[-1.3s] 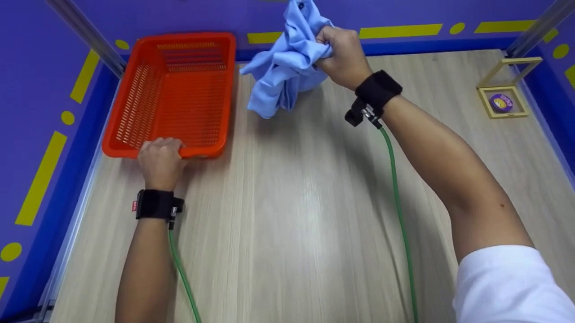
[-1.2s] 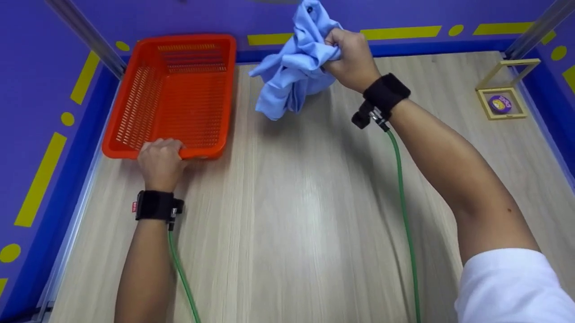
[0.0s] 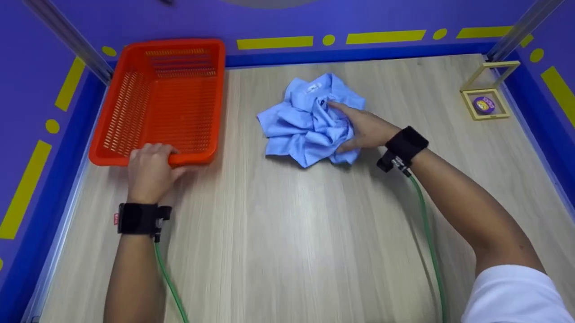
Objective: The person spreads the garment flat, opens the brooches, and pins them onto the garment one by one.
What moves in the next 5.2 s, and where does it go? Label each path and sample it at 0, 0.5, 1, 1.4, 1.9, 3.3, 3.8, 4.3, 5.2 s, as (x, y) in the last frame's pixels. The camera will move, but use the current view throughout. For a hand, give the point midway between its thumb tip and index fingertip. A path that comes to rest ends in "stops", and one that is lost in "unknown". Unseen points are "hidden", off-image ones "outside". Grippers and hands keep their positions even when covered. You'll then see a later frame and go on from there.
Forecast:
light blue button-up shirt: (312, 121) (317, 124) (320, 127) (321, 139) (321, 149) (315, 149) (315, 149) (315, 153) (311, 161)
left hand: (191, 163) (272, 134) (301, 124) (301, 130) (302, 121) (276, 149) (296, 175) (294, 189) (279, 170)
right hand: (336, 128) (358, 83) (345, 91) (348, 106) (357, 110) (343, 99) (328, 118) (330, 118) (346, 106)

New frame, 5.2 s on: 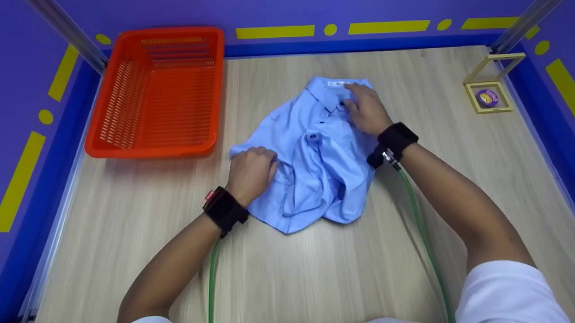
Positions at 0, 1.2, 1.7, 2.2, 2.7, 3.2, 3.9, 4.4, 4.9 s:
light blue button-up shirt: (313, 154) (319, 151) (319, 152) (317, 151) (323, 150) (323, 151) (325, 150) stops
left hand: (280, 163) (292, 128) (316, 122) (316, 123) stops
right hand: (348, 98) (389, 121) (362, 122) (360, 122) (409, 112) (414, 115) (424, 131) (432, 123) (451, 105)

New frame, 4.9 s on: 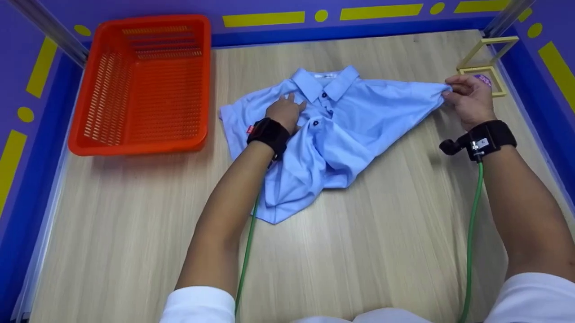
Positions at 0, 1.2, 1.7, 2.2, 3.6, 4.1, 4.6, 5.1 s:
left hand: (307, 118) (306, 117) (306, 118) (308, 119) (308, 115) (344, 170) (336, 171) (343, 204)
right hand: (445, 91) (450, 89) (461, 95) (451, 123) (399, 109) (364, 102) (348, 109) (348, 107)

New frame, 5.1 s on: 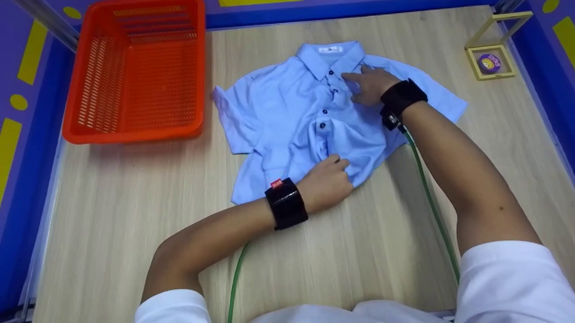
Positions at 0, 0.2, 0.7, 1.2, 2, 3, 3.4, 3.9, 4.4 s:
light blue button-up shirt: (326, 124) (330, 131) (333, 137) (335, 138) (342, 129) (343, 122) (345, 120) (343, 120) (340, 119)
left hand: (345, 190) (348, 208) (348, 183) (261, 134) (275, 160) (287, 161) (322, 184) (304, 171) (284, 170)
right hand: (350, 90) (350, 86) (354, 83) (368, 105) (370, 90) (364, 100) (361, 178) (378, 191) (408, 188)

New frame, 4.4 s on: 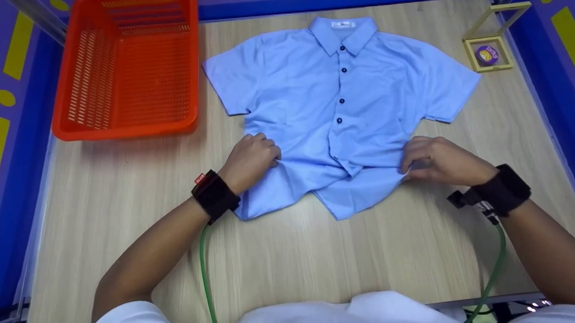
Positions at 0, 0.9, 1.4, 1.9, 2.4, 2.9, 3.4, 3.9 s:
left hand: (281, 165) (278, 179) (271, 177) (264, 164) (270, 194) (274, 158) (266, 159) (260, 202)
right hand: (406, 181) (378, 196) (412, 197) (424, 192) (393, 212) (394, 213) (396, 211) (410, 221)

